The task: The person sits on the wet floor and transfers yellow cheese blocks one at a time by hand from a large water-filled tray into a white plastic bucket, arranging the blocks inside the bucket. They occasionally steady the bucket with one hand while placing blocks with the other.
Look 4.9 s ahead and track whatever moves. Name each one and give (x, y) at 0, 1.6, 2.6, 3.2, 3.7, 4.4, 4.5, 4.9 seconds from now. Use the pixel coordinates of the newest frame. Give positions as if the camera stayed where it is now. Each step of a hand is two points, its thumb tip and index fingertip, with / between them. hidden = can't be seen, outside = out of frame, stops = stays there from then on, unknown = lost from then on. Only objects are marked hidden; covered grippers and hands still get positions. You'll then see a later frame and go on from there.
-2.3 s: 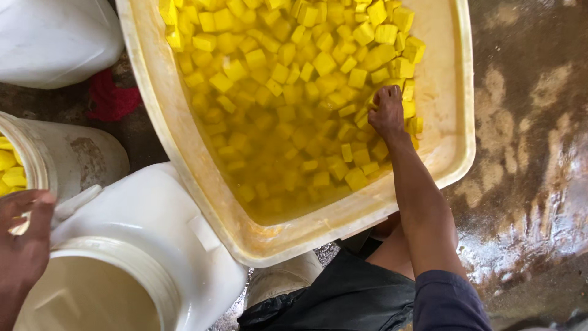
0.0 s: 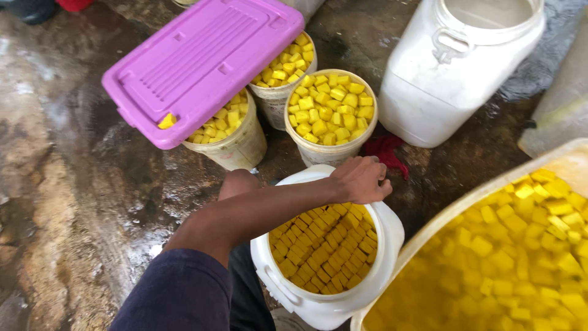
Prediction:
right hand: (541, 316)/(546, 319) (320, 250)/(337, 241) (330, 249)/(341, 246) (335, 244)/(344, 245) (315, 245)/(322, 239) outside outside outside

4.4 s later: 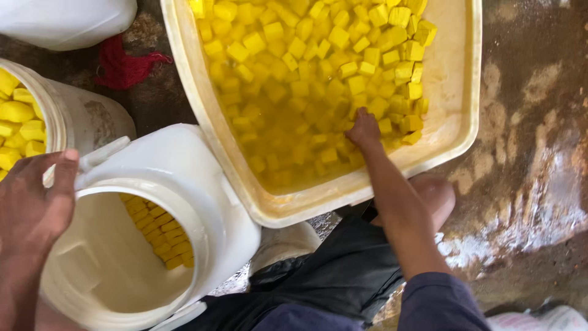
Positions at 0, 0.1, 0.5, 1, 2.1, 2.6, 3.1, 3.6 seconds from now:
handful of yellow cheese blocks: hidden hidden (366, 120) (394, 62) (384, 74) (391, 83) (330, 30) (320, 24)
left hand: (72, 155)/(63, 154) (68, 152)/(59, 155) (57, 160)/(68, 165) (43, 176)/(64, 183) (53, 180)/(65, 183) (40, 180)/(62, 188) (36, 194)/(55, 196) (47, 194)/(60, 191)
right hand: (342, 129)/(360, 110) (342, 128)/(362, 109) (358, 123)/(360, 116) (393, 71)/(394, 50) (383, 87)/(383, 66) (394, 95)/(389, 75) (329, 41)/(325, 20) (311, 34)/(326, 6)

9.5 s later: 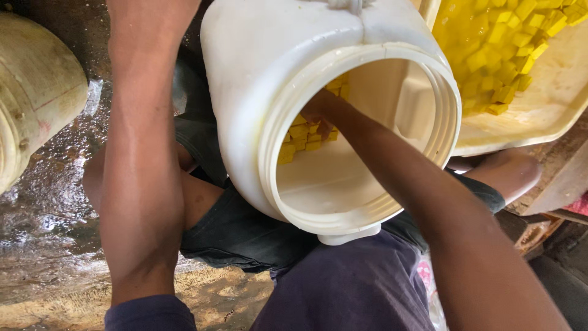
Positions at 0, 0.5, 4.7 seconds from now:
right hand: (281, 116)/(284, 97) (502, 108)/(505, 85) outside

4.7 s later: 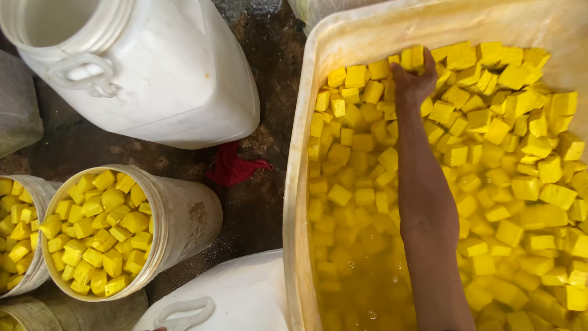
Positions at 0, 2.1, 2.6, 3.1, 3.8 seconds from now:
right hand: (392, 63)/(421, 46) outside outside outside outside

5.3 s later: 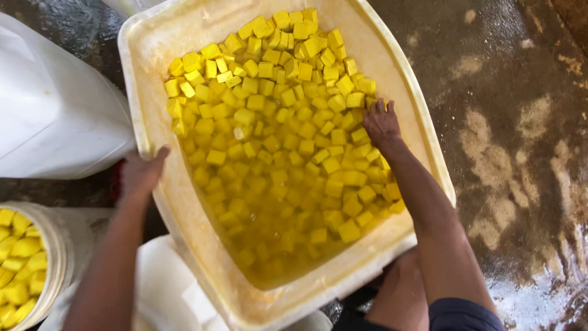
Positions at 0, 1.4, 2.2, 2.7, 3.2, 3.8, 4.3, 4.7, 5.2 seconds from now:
row of yellow cheese blocks: hidden (340, 98) (332, 90) (318, 97) (316, 100) (171, 193) (130, 314) (191, 254) hidden
left hand: (173, 141)/(133, 144) (159, 146)/(145, 167) (163, 146)/(154, 164) (164, 145)/(154, 164) (163, 144)/(155, 162) (37, 232)/(46, 211) outside outside outside
right hand: (372, 122)/(371, 112) (332, 106)/(334, 90) (333, 96)/(334, 75) (320, 113)/(315, 83) (311, 106)/(314, 84) (187, 213)/(172, 180) outside/(125, 290) (179, 267)/(182, 239) (178, 262)/(181, 237)

